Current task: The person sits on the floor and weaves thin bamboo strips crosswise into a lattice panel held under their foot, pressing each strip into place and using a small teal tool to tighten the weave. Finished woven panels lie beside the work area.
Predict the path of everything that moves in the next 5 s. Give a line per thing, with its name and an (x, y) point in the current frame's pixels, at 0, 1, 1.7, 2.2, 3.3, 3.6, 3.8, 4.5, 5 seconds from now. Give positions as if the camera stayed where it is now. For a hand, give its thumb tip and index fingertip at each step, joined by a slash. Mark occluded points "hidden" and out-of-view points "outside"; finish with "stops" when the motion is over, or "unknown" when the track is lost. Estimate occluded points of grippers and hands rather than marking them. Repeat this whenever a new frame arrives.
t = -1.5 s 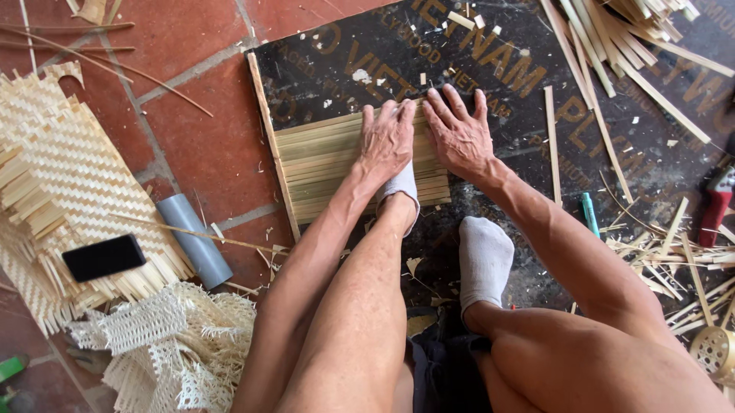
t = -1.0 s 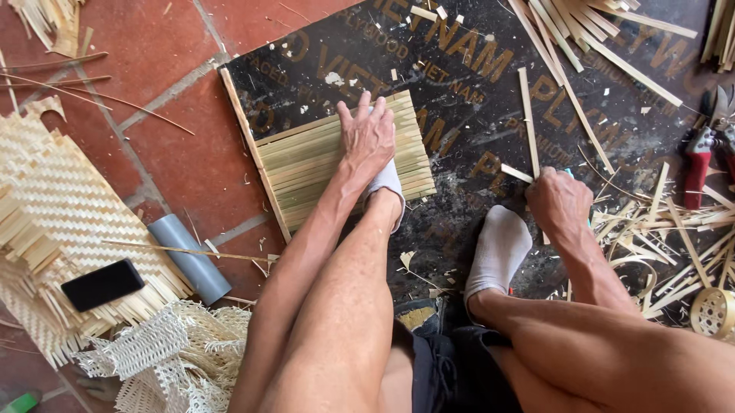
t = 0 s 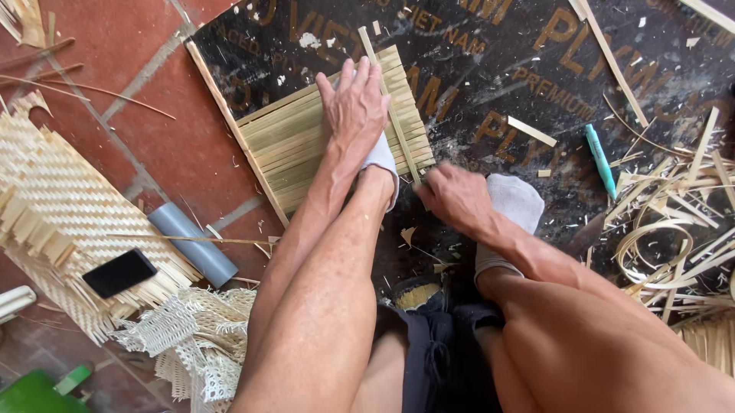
teal pen: (601, 161) (601, 161) (601, 161) (601, 161) (601, 161) (601, 161) (601, 161) (603, 148) (434, 86)
left hand: (388, 96)/(375, 62) (385, 89)/(377, 54) (393, 96)/(379, 55) (395, 92)/(380, 47) (398, 100)/(380, 48) (398, 108)/(378, 51) (400, 112)/(378, 49) (404, 113)/(381, 46) (388, 72)/(381, 44)
right hand: (416, 192)/(431, 187) (425, 197)/(439, 197) (422, 192)/(436, 194) (423, 188)/(436, 190) (423, 187)/(437, 189) (424, 188)/(437, 189) (425, 187)/(439, 189) (606, 167)/(629, 155) (490, 78)/(491, 46)

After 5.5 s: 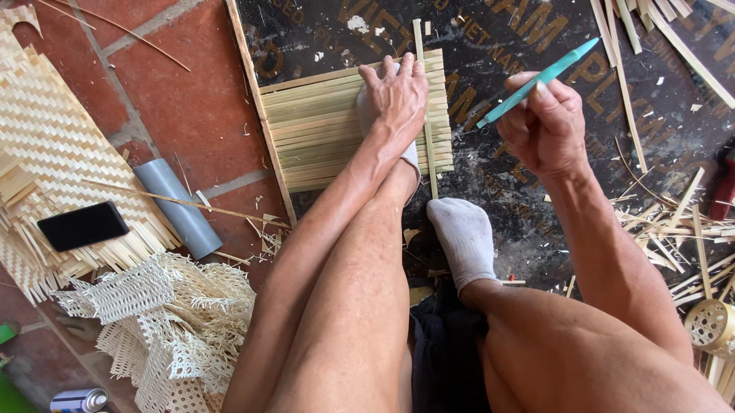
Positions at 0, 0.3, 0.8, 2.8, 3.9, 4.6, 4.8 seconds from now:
long bamboo guide strip: (426, 109) (426, 109) (426, 110) (428, 108) (509, 79) (562, 109) (562, 109)
teal pen: (537, 83) (517, 80) (477, 73) (449, 46) (521, 130) (560, 162) (560, 162)
left hand: (411, 92)/(416, 57) (410, 92)/(415, 57) (412, 83)/(416, 55) (413, 89)/(418, 73) (366, 72)/(365, 47) (338, 170)/(312, 155) (337, 172)/(314, 157)
right hand: (539, 90)/(515, 88) (508, 82)/(499, 71) (456, 50)/(448, 45) (417, 20)/(416, 15) (513, 139)/(524, 144) (433, 111)/(426, 76) (419, 110)/(412, 72)

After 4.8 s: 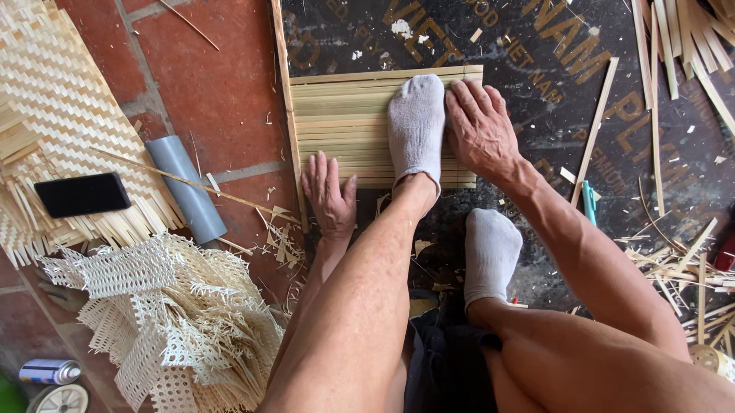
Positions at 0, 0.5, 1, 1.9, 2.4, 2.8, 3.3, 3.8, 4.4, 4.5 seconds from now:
bunch of bamboo strips: (377, 131) (374, 136) (375, 154) (363, 137) (367, 133) (365, 128) (381, 114) (375, 127) (534, 88) outside
left hand: (354, 176)/(331, 158) (356, 183)/(343, 180) (344, 198)/(342, 184) (345, 202)/(345, 185) (346, 201)/(346, 184) (336, 194)/(342, 183) (324, 391)/(349, 375) outside (342, 131)/(316, 99) (341, 134)/(317, 100)
right hand: (447, 127)/(447, 89) (453, 123)/(448, 74) (452, 183)/(441, 100) (447, 156)/(425, 124) (442, 128)/(431, 108) (442, 129)/(445, 115) (454, 135)/(459, 135) (454, 155)/(456, 149) (568, 181)/(573, 180) (681, 185)/(676, 187)

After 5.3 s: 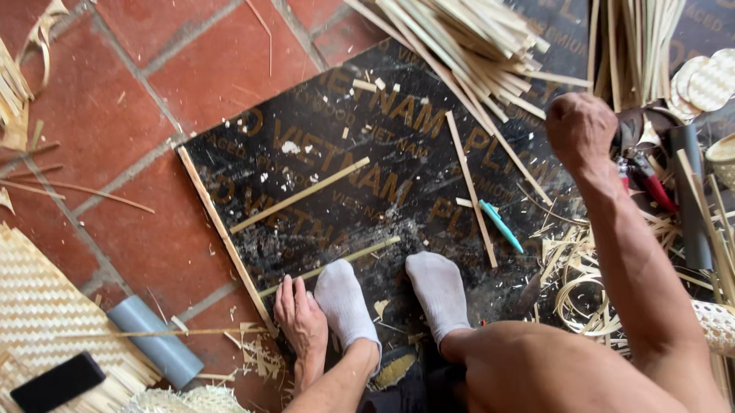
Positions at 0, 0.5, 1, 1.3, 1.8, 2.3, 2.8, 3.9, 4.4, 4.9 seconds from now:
thin bamboo strip: hidden (505, 123) (392, 153) (339, 222) (321, 246) (323, 249) (323, 237) (320, 250) stops
left hand: (308, 295)/(298, 279) (310, 293)/(300, 276) (312, 286)/(300, 268) (307, 277)/(297, 261) (308, 277)/(297, 260) (309, 280)/(297, 261) stops
right hand: (561, 104)/(556, 120) (556, 175)/(558, 190) (474, 202)/(466, 195) (397, 210)/(394, 207) (371, 223)/(370, 221) (376, 224)/(378, 219) (383, 223)/(385, 221) (374, 234)/(375, 229) (403, 214)/(399, 209) (391, 228)/(390, 218)

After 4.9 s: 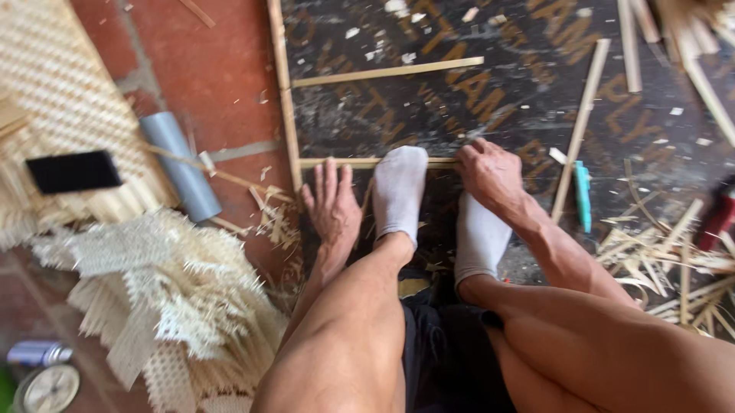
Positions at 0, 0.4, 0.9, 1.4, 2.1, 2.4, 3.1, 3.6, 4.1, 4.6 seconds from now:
thin bamboo strip: (373, 162) (373, 159) (375, 159) (378, 152) outside hidden hidden hidden hidden hidden
thin bamboo strip: hidden hidden hidden hidden hidden hidden (448, 76) (374, 151) (377, 160) (374, 160)
right hand: (458, 167)/(462, 157) (467, 155)/(470, 155) (454, 166)/(461, 158) (458, 147)/(456, 140) (427, 64)/(421, 22) (644, 35)/(642, 45) (541, 128)/(537, 117) (467, 146)/(445, 145) (453, 165)/(452, 160) (649, 69)/(651, 81)

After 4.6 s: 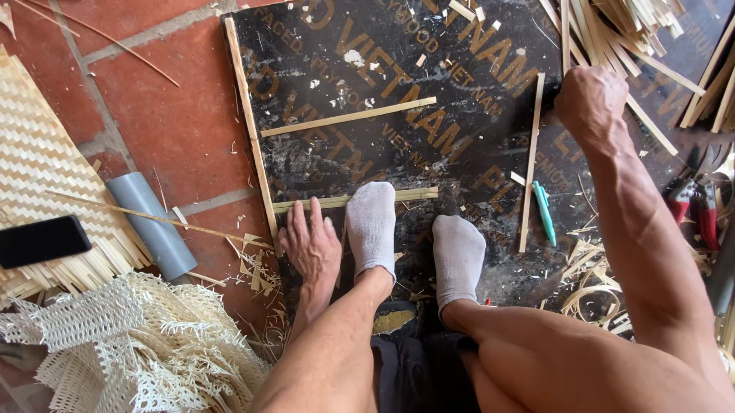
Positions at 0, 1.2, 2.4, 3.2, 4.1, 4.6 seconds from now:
thin bamboo strip: (565, 34) (344, 185) stops
thin bamboo strip: hidden hidden (392, 137) (346, 184) stops
left hand: (327, 219)/(314, 198) (342, 213)/(317, 192) (341, 205)/(314, 186) (343, 210)/(310, 189) (341, 211)/(314, 190) (341, 196)/(314, 178)
right hand: (578, 90)/(581, 101) (426, 178)/(419, 174) (480, 146)/(465, 138) (423, 177)/(420, 172) (609, 46)/(604, 46) (435, 157)/(431, 152)

